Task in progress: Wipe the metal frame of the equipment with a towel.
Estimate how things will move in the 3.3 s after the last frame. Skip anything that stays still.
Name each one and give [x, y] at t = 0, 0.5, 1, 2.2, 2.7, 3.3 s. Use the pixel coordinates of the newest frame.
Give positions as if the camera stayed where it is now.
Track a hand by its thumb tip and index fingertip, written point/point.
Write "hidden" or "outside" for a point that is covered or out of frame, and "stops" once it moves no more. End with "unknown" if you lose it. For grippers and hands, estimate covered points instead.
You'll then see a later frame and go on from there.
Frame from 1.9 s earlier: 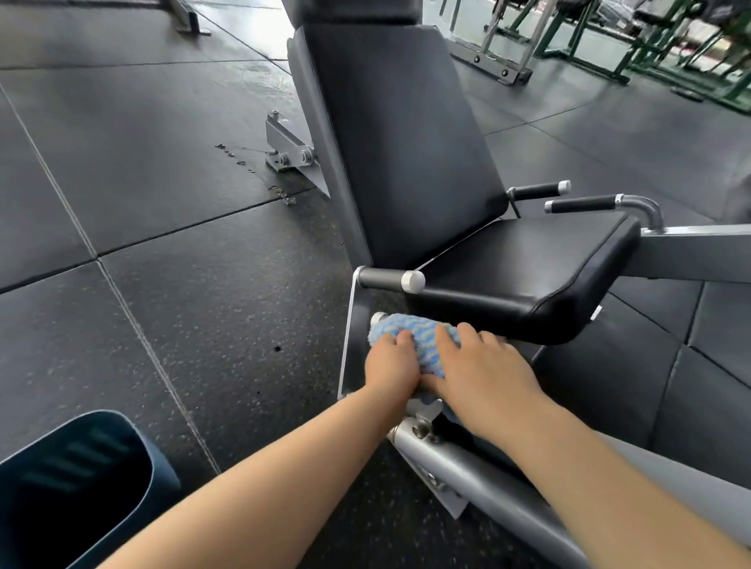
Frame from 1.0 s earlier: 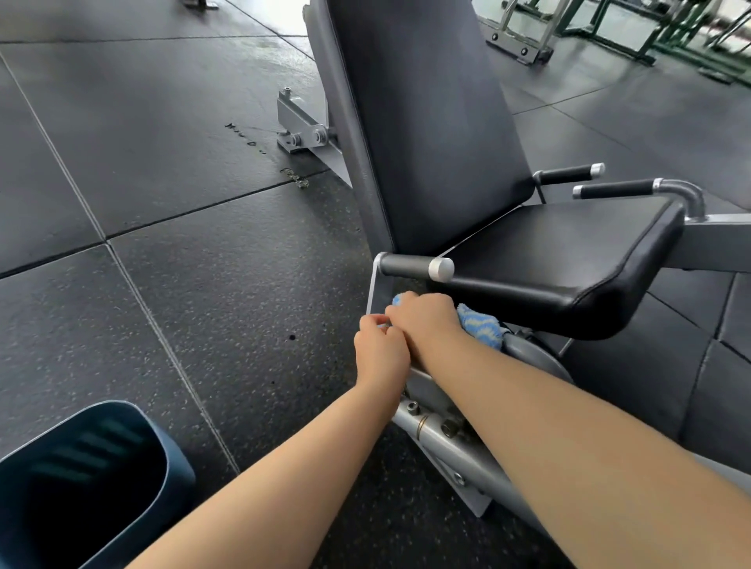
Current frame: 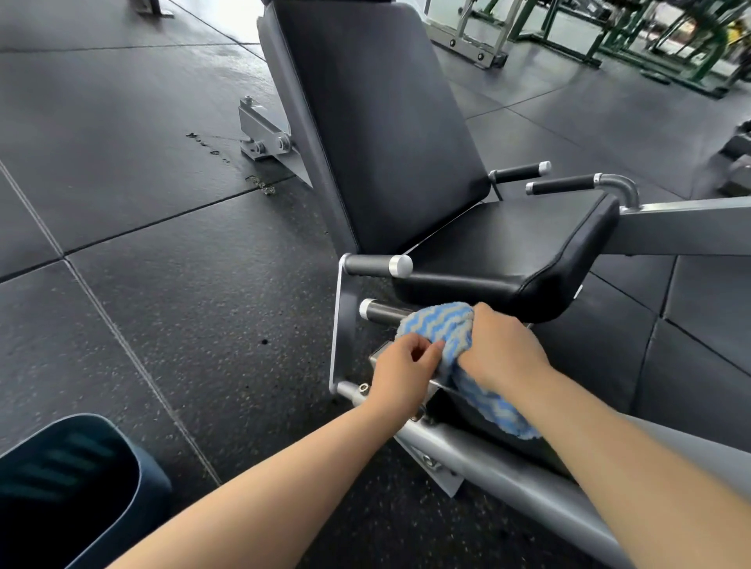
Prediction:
blue and white zigzag towel: [449, 334] [441, 336] [397, 301] [344, 265] [368, 279] [360, 288]
left hand: [441, 338]/[433, 362] [430, 336]/[419, 342] [356, 293]/[350, 297] [335, 280]/[331, 262] [348, 286]/[342, 243] [349, 302]/[349, 272]
right hand: [459, 338]/[471, 324] [479, 365]/[474, 320] [380, 314]/[423, 246] [357, 271]/[362, 267] [377, 282]/[392, 272] [366, 260]/[360, 258]

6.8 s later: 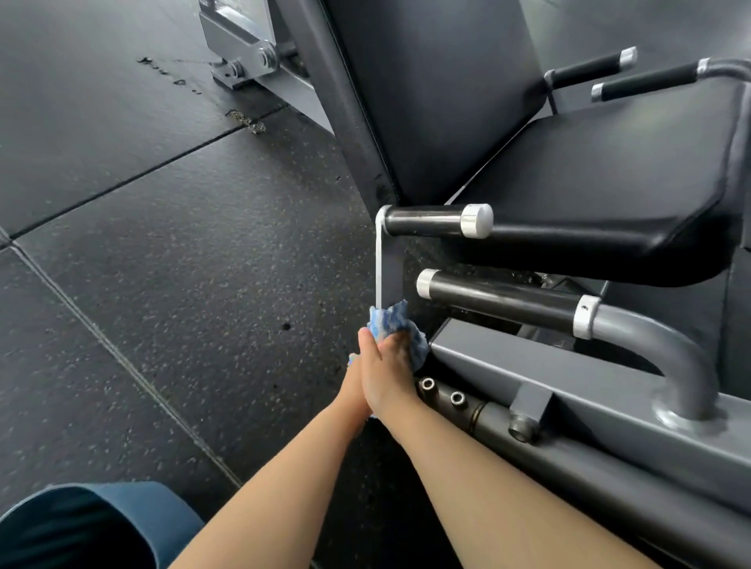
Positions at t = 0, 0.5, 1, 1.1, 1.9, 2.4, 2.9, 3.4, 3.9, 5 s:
blue and white zigzag towel: [397, 328] [395, 355] [402, 373] [422, 395] [428, 395] [449, 404] [464, 391] [478, 443] [469, 377] [557, 395]
right hand: [358, 326]/[400, 327] [367, 414]/[385, 385] [496, 405]/[475, 399] [523, 399]/[498, 388] [512, 468]/[484, 473] [469, 477]/[467, 455] [528, 428]/[498, 398] [497, 488]/[475, 456] [518, 447]/[527, 415] [607, 470]/[574, 421]

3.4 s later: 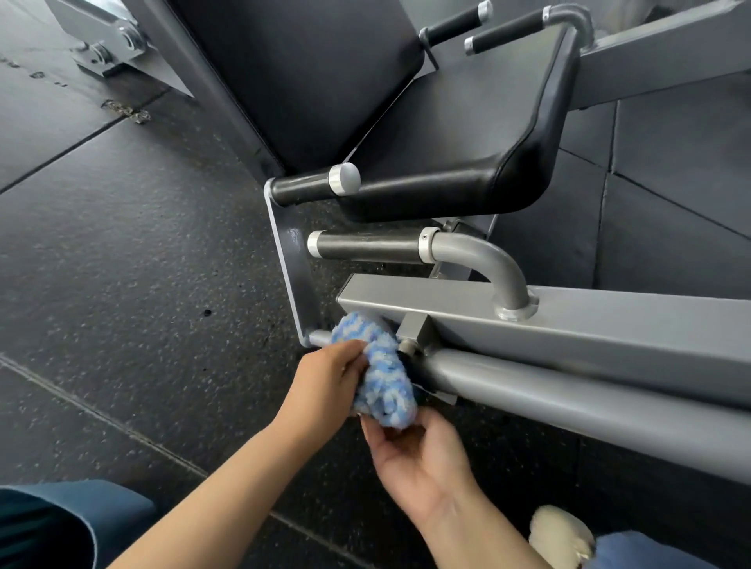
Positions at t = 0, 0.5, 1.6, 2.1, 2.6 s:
blue and white zigzag towel: [378, 370] [377, 321] [424, 314] [512, 191] [480, 272]
left hand: [363, 354]/[369, 361] [375, 304]/[360, 266] [408, 342]/[428, 325] [462, 172]/[459, 185] [451, 213]/[439, 194]
right hand: [394, 400]/[375, 380] [391, 359]/[396, 333] [452, 358]/[436, 330] unknown

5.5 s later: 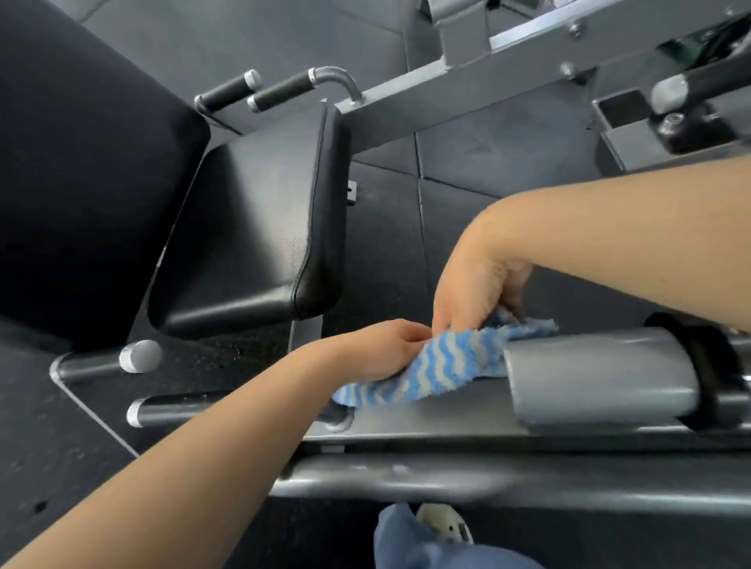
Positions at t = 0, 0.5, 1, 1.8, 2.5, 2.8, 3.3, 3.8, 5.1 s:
blue and white zigzag towel: [444, 364] [405, 350] [369, 336] [452, 366] [637, 305] [696, 329] [584, 329] [572, 341] [156, 351]

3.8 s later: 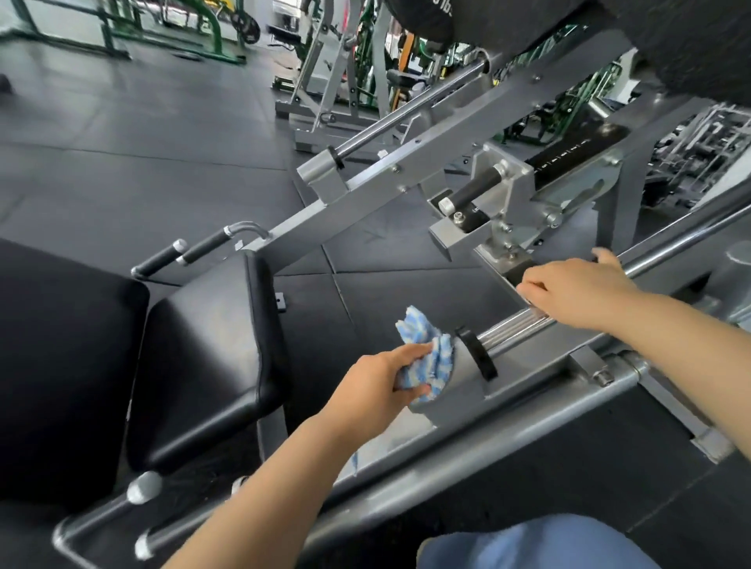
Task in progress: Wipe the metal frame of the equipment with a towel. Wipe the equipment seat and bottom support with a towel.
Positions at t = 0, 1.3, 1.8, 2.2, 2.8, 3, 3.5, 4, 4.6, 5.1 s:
blue and white zigzag towel: [422, 361] [146, 492] [176, 490] [26, 432] hidden hidden hidden hidden hidden hidden
left hand: [427, 385]/[432, 343] [126, 521]/[132, 484] [163, 484]/[172, 469] outside unknown
right hand: [520, 276]/[541, 305] [185, 460]/[196, 453] [170, 440]/[191, 434] outside unknown

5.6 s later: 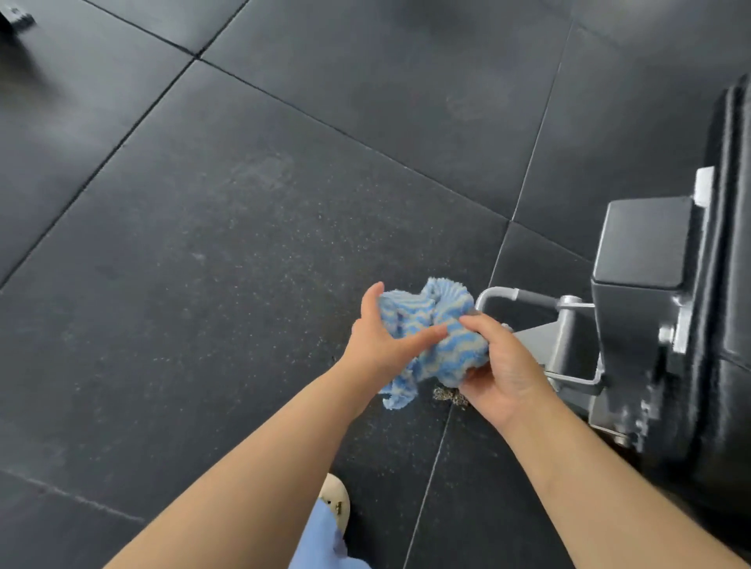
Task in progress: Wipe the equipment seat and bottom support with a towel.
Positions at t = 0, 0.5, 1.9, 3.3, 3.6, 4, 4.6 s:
blue and white zigzag towel: [428, 334] [491, 230] [560, 279] [583, 265] [588, 265] [620, 265] [592, 281]
left hand: [443, 324]/[382, 283] [474, 175]/[490, 175] [598, 173]/[589, 170] [697, 220]/[662, 234] [645, 209]/[610, 220] [635, 296]/[682, 230] [641, 259]/[700, 218]
right hand: [454, 324]/[437, 307] [556, 233]/[540, 228] [620, 361]/[608, 331] [602, 324]/[657, 317] [600, 299]/[628, 304] [634, 334]/[660, 324] [636, 294]/[641, 291]

